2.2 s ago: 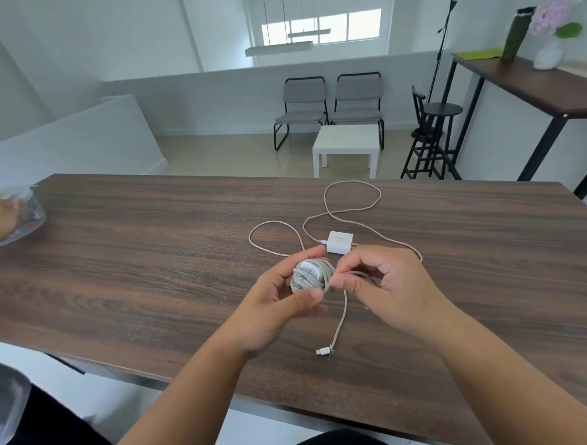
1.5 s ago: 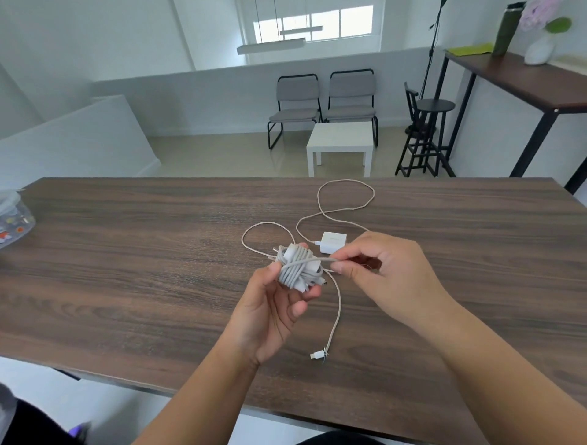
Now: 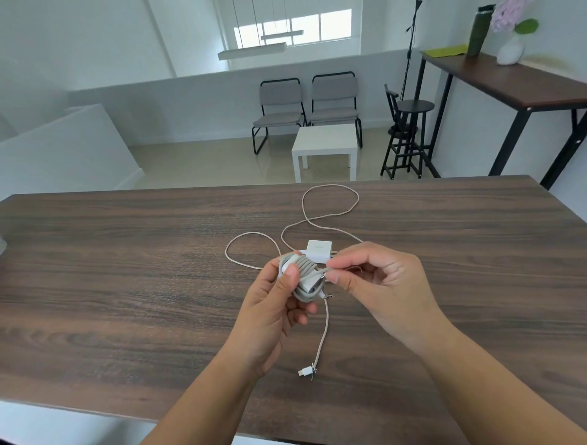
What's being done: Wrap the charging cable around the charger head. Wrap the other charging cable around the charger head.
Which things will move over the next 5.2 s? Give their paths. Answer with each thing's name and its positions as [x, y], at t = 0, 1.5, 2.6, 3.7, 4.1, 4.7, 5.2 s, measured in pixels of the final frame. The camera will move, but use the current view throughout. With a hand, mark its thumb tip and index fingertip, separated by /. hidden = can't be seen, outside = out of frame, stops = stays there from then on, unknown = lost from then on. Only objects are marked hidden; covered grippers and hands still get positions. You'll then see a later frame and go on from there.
white charger with coiled cable: [304, 277] [302, 279] [311, 287] [306, 285] [269, 305] [255, 319] [258, 320]
left hand: [301, 273]/[314, 265] [305, 295]/[301, 258] [316, 304]/[313, 266] [304, 298]/[301, 263] [288, 320]/[272, 282] [267, 305]/[254, 286] [281, 270]/[284, 266]
right hand: [329, 278]/[330, 267] [318, 291]/[319, 283] [338, 291]/[334, 286] [338, 287]/[333, 269] [330, 304]/[321, 294] [339, 270]/[330, 260] [320, 265]/[326, 237]

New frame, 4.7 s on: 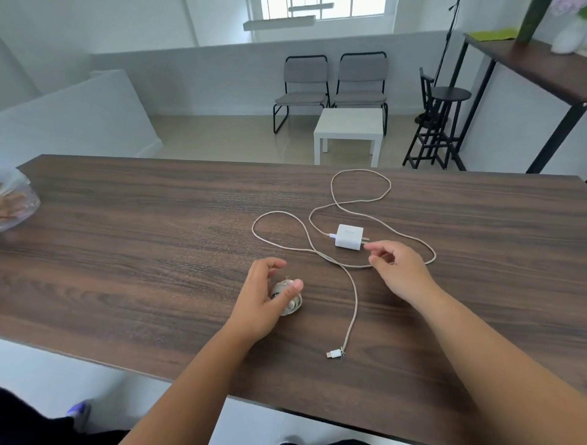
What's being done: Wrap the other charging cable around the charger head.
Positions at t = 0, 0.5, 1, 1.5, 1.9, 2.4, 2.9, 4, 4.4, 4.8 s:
white square charger with long cable: [349, 237] [349, 235] [346, 243] [349, 248] [320, 196] [350, 219] [370, 239] [349, 214] [360, 240] [377, 272]
left hand: [301, 286]/[287, 266] [313, 253]/[315, 249] [342, 239]/[343, 244] [349, 248]/[351, 225] [314, 192]/[302, 161] [355, 216]/[337, 190] [363, 235]/[360, 211] [341, 210]/[331, 199] [361, 240]/[353, 224] [372, 264]/[370, 248]
right hand: [372, 258]/[364, 248] [349, 251]/[357, 224] [333, 268]/[360, 252] [354, 218]/[341, 185] [347, 222]/[333, 206] [366, 225]/[366, 235] [382, 200]/[392, 213] [371, 248]/[367, 257] [368, 244]/[379, 254] [387, 240]/[396, 254]

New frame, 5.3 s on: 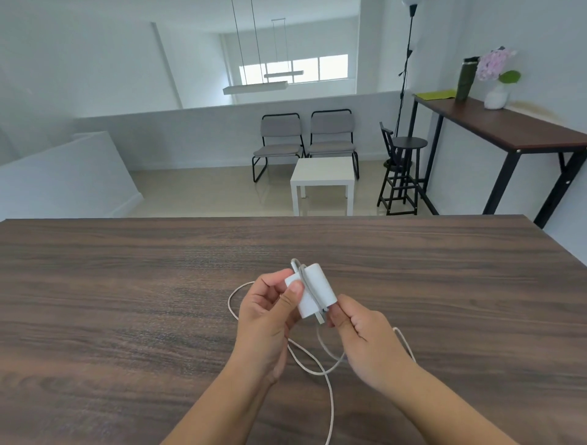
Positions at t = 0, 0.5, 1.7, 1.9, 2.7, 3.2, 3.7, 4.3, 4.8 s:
white square charger with long cable: [311, 290] [309, 299] [297, 294] [311, 291] [330, 303] [315, 304] [318, 331] [322, 305] [316, 280]
left hand: [299, 286]/[298, 275] [312, 297]/[300, 282] [297, 304]/[295, 279] [311, 296]/[310, 278] [329, 314]/[329, 284] [313, 297]/[319, 277] [337, 334]/[325, 306] [319, 303]/[318, 279] [311, 282]/[307, 267]
right hand: [329, 304]/[328, 323] [329, 321]/[332, 330] [382, 301]/[377, 293] [373, 309]/[355, 261] [359, 274]/[351, 275] [338, 306]/[340, 310] [340, 307]/[352, 315] [334, 293]/[330, 288] [326, 303]/[312, 296]

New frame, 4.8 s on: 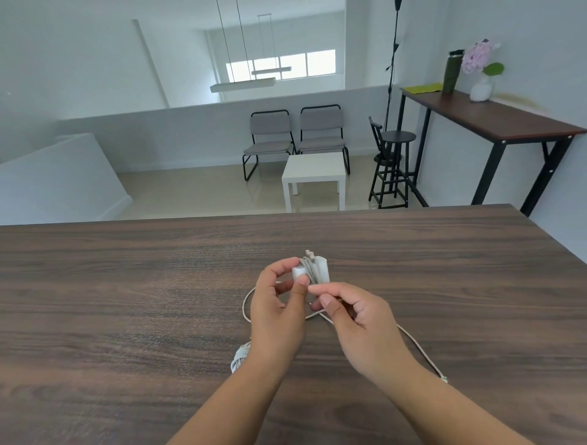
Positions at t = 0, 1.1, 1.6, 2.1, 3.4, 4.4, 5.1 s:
white square charger with long cable: [312, 273] [313, 297] [296, 280] [299, 277] [300, 267] [326, 311] [304, 280]
left hand: [307, 276]/[302, 262] [320, 315]/[315, 274] [300, 279]/[295, 267] [311, 279]/[294, 269] [325, 276]/[291, 258] [333, 307]/[330, 294] [312, 268]/[294, 276]
right hand: [322, 296]/[308, 289] [332, 298]/[314, 274] [338, 295]/[324, 302] [331, 309]/[321, 322] [355, 268]/[335, 274] [338, 301]/[335, 308] [324, 295]/[327, 305]

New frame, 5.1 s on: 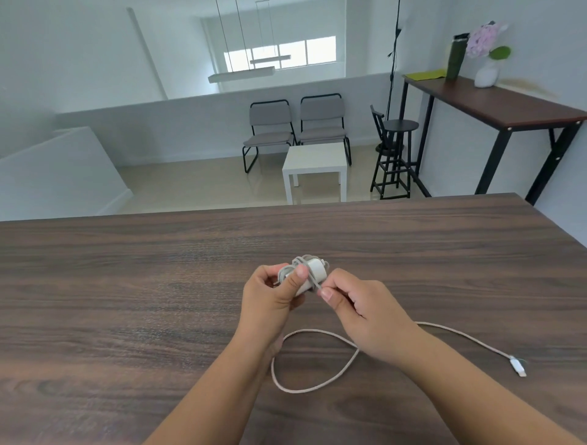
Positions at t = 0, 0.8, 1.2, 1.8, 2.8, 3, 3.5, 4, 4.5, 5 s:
white square charger with long cable: [305, 274] [324, 292] [319, 318] [311, 273] [320, 324] [309, 305] [308, 281] [318, 293] [326, 280] [320, 270]
left hand: [312, 261]/[294, 270] [315, 261]/[330, 286] [346, 339]/[315, 306] [296, 258]/[310, 271] [340, 349]/[314, 311] [337, 332]/[304, 295] [298, 267]/[306, 275] [302, 275]/[325, 282] [332, 305]/[315, 263] [309, 277]/[313, 264]
right hand: [325, 289]/[328, 299] [338, 286]/[332, 294] [333, 294]/[332, 301] [333, 297]/[315, 287] [331, 290]/[332, 302] [330, 295]/[334, 310] [321, 309]/[321, 328] [322, 314]/[316, 293] [338, 294]/[327, 286] [347, 290]/[332, 280]

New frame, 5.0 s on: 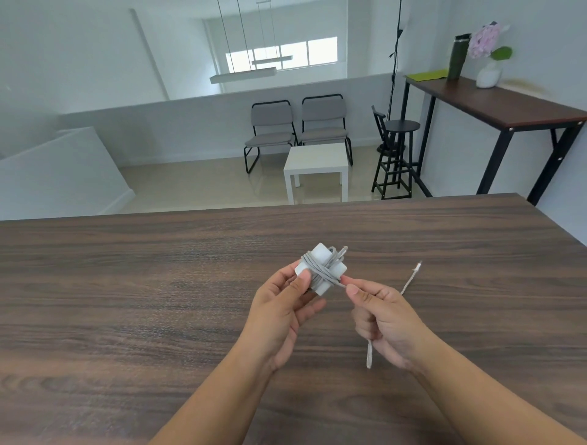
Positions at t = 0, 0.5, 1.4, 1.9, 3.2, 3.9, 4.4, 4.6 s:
white square charger with long cable: [321, 269] [309, 265] [312, 282] [315, 263] [317, 287] [322, 265] [336, 306] [333, 323]
left hand: [309, 275]/[314, 262] [294, 266]/[303, 255] [320, 287]/[310, 270] [300, 260]/[308, 259] [326, 302]/[320, 276] [310, 263]/[309, 258] [328, 300]/[327, 287] [331, 321]/[330, 302]
right hand: [348, 288]/[332, 278] [330, 288]/[326, 296] [328, 292]/[323, 293] [327, 298]/[328, 311] [347, 279]/[338, 283] [338, 297]/[327, 304] [350, 291]/[340, 296] [344, 294]/[340, 297]

